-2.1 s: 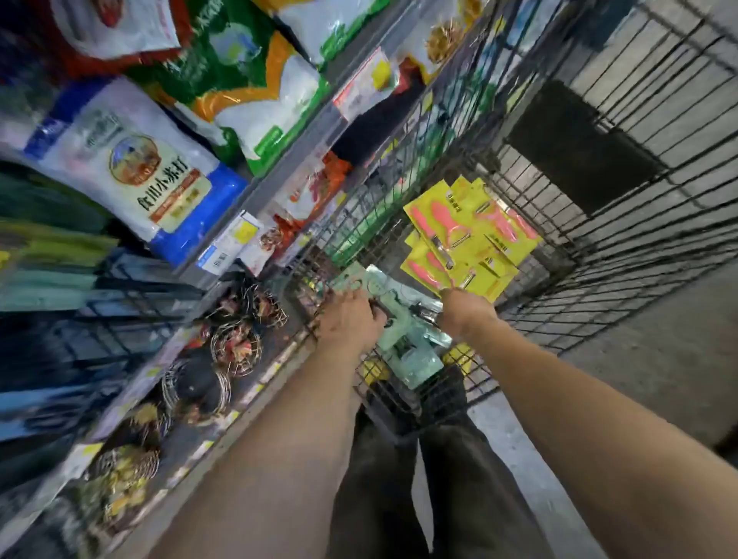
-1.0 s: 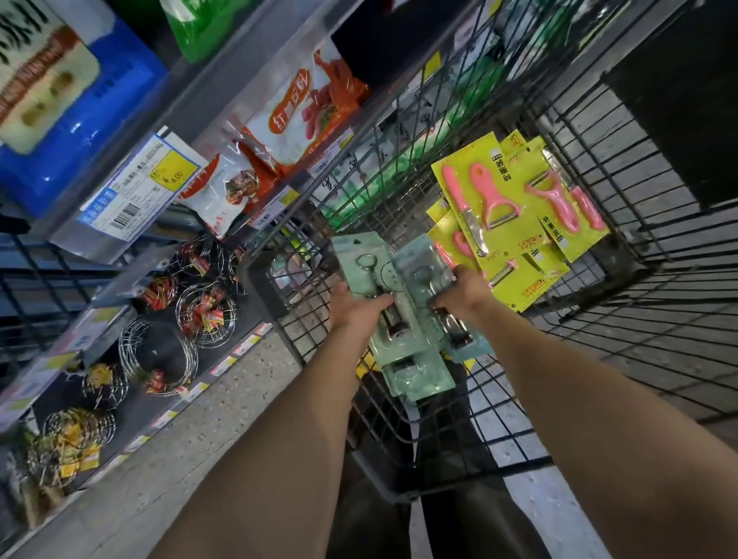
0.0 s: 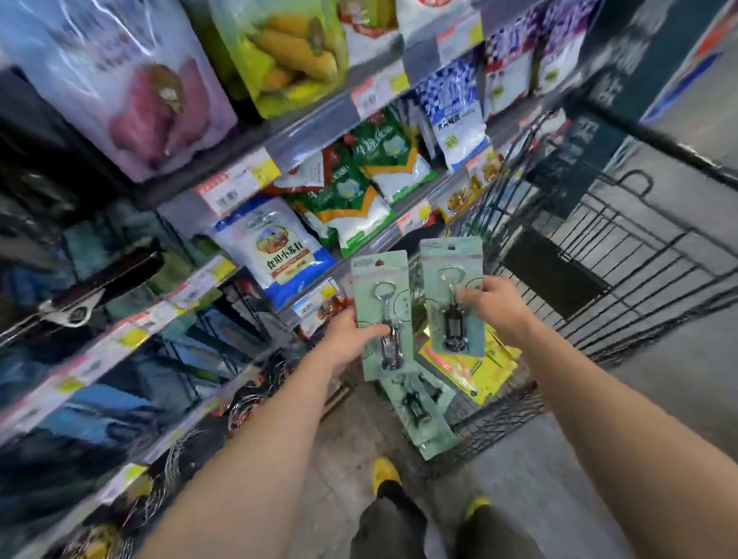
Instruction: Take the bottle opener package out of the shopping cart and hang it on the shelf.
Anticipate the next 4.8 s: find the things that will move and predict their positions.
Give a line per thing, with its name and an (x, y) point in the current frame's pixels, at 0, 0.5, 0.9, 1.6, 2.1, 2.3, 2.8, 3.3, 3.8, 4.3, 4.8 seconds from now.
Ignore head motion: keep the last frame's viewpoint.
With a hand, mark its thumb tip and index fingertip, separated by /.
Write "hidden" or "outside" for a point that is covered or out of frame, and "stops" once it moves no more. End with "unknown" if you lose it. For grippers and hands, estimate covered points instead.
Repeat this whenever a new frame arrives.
green bottle opener package: (453, 299) (340, 369) outside outside outside outside outside outside (78, 555) (77, 540) (54, 519)
green bottle opener package: (385, 315) (257, 462) outside outside outside outside outside outside outside outside outside
left hand: (392, 329)/(382, 315) (267, 469)/(259, 450) outside outside outside outside outside outside outside outside outside
right hand: (455, 294)/(456, 297) (339, 372)/(353, 367) outside outside outside outside outside outside (71, 556)/outside (60, 555)/(61, 539) (71, 515)/(92, 487)

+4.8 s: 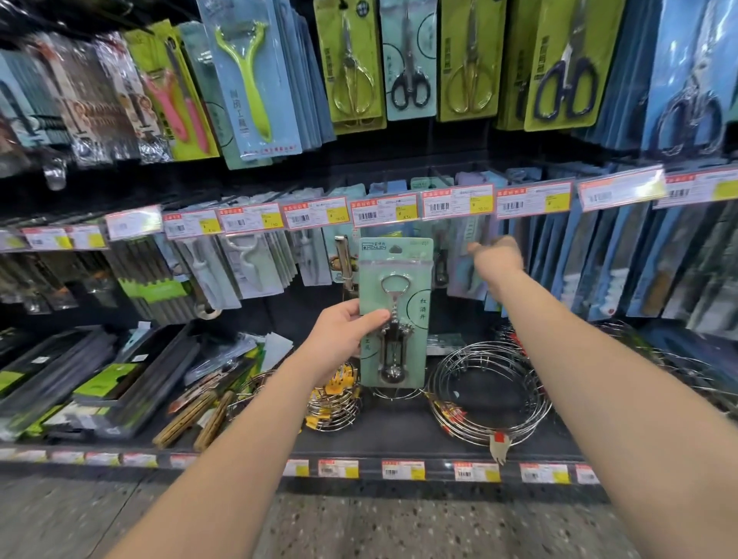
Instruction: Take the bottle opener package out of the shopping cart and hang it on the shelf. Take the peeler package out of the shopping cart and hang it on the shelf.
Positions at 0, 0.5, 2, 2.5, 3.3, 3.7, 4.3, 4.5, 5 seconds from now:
green bottle opener package: (394, 311) (432, 304) (453, 274) (449, 264) (449, 196) hidden hidden hidden hidden
left hand: (387, 313)/(389, 307) (424, 303)/(422, 297) (436, 314)/(437, 302) (436, 301)/(418, 283) (504, 266)/(493, 253) outside unknown
right hand: (466, 245)/(486, 245) (444, 298)/(435, 297) (464, 260)/(460, 253) (458, 251)/(472, 242) (592, 286)/(586, 286) unknown

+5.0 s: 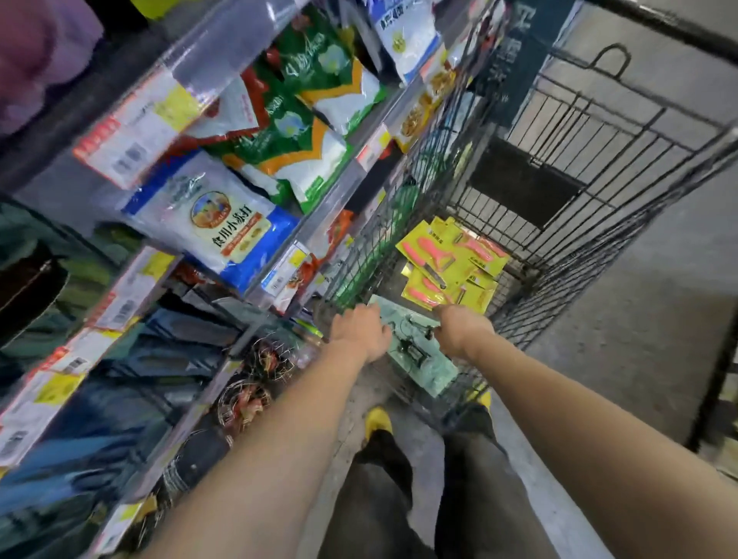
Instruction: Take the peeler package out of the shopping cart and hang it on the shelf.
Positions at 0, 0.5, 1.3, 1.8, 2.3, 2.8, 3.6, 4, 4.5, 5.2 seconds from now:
green bottle opener package: hidden (419, 309) (405, 320) (423, 294) (442, 246) (409, 309) outside outside outside outside
green bottle opener package: hidden (410, 327) (409, 340) (401, 325) (399, 299) (336, 353) outside outside outside outside
left hand: (388, 321)/(372, 310) (403, 312)/(385, 309) (410, 332)/(378, 343) (404, 326)/(400, 332) (396, 298)/(389, 302) (336, 350)/(328, 346) outside outside outside outside
right hand: (442, 327)/(440, 314) (438, 287)/(436, 284) (413, 326)/(418, 313) (433, 302)/(427, 293) (455, 264)/(442, 251) (411, 317)/(403, 304) outside outside outside outside

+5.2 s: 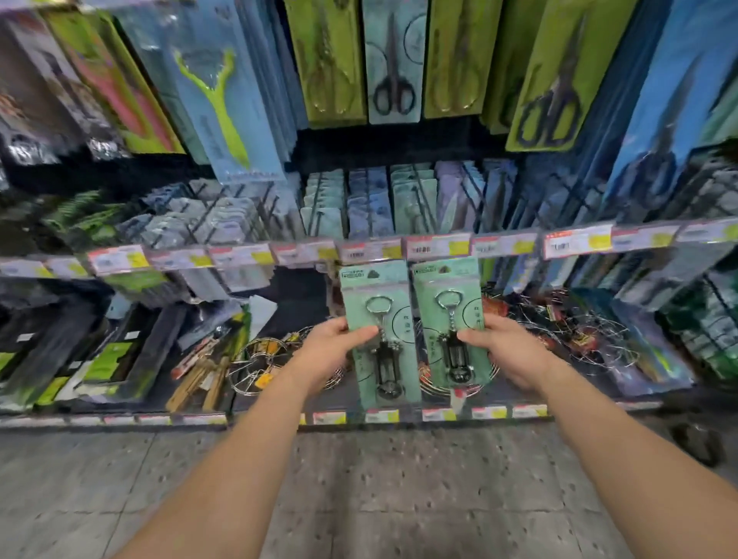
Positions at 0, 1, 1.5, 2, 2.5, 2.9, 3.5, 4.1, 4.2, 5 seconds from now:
green bottle opener package: (452, 324) (435, 297) (428, 287) (423, 265) hidden hidden hidden hidden hidden hidden
green bottle opener package: (382, 334) (394, 326) (388, 326) (404, 318) (426, 291) (429, 297) (427, 280) (424, 262) (419, 252) (419, 252)
left hand: (378, 328)/(375, 325) (396, 340)/(393, 324) (388, 335)/(388, 327) (401, 329)/(400, 319) (409, 331)/(408, 323) (412, 333)/(412, 328) (410, 315)/(412, 308) (409, 302)/(398, 285) (408, 301)/(394, 280) (663, 298)/(642, 277)
right hand: (458, 336)/(452, 323) (435, 298)/(433, 283) (424, 283)/(430, 266) (431, 326)/(416, 318) (442, 301)/(433, 295) (442, 301)/(435, 298) (440, 282)/(439, 270) (438, 265)/(451, 249) (436, 259)/(451, 250) (737, 334)/(727, 320)

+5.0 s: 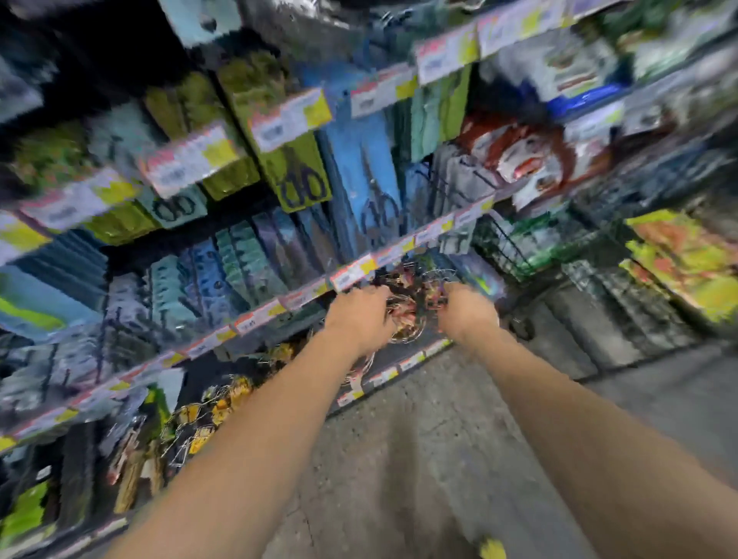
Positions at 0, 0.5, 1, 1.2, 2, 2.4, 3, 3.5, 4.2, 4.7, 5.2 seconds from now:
green bottle opener package: hidden hidden (637, 310) (637, 310) (637, 310) (641, 308) (677, 273) (676, 275) (683, 278) (737, 246) outside
left hand: (389, 314)/(384, 297) (708, 225)/(668, 215) (715, 182)/(677, 181) (691, 180)/(659, 184) (650, 258)/(628, 257) (626, 286)/(607, 289) (625, 285)/(587, 291) (632, 281)/(587, 287) (642, 279)/(605, 277) (674, 235)/(656, 241) (692, 177)/(679, 179)
right hand: (443, 311)/(444, 299) outside/(735, 244) outside outside (685, 272)/(671, 271) (638, 300)/(640, 304) (686, 270)/(676, 270) (683, 274)/(678, 271) (688, 276)/(682, 271) outside/(734, 243) outside

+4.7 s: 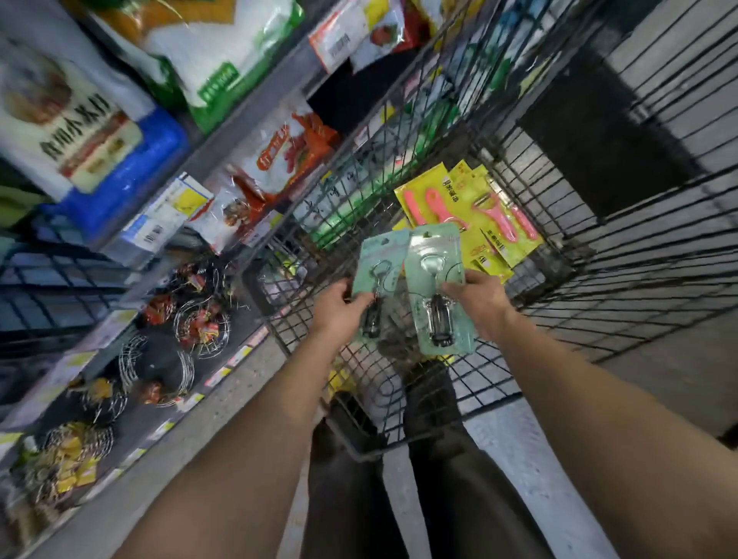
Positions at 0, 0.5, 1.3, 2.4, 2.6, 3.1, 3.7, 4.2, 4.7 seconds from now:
green bottle opener package: (439, 290) (387, 374) outside outside outside (14, 526) outside outside outside
green bottle opener package: (378, 284) outside hidden outside outside outside outside (6, 558) (18, 524)
left hand: (369, 291)/(362, 288) (272, 333)/(276, 317) outside outside outside (11, 532)/(5, 522) (10, 528)/outside (12, 529)/outside (16, 510)/(6, 505)
right hand: (438, 286)/(440, 282) (402, 358)/(403, 358) outside outside outside (29, 485)/(33, 473) outside outside (33, 492)/(25, 485)

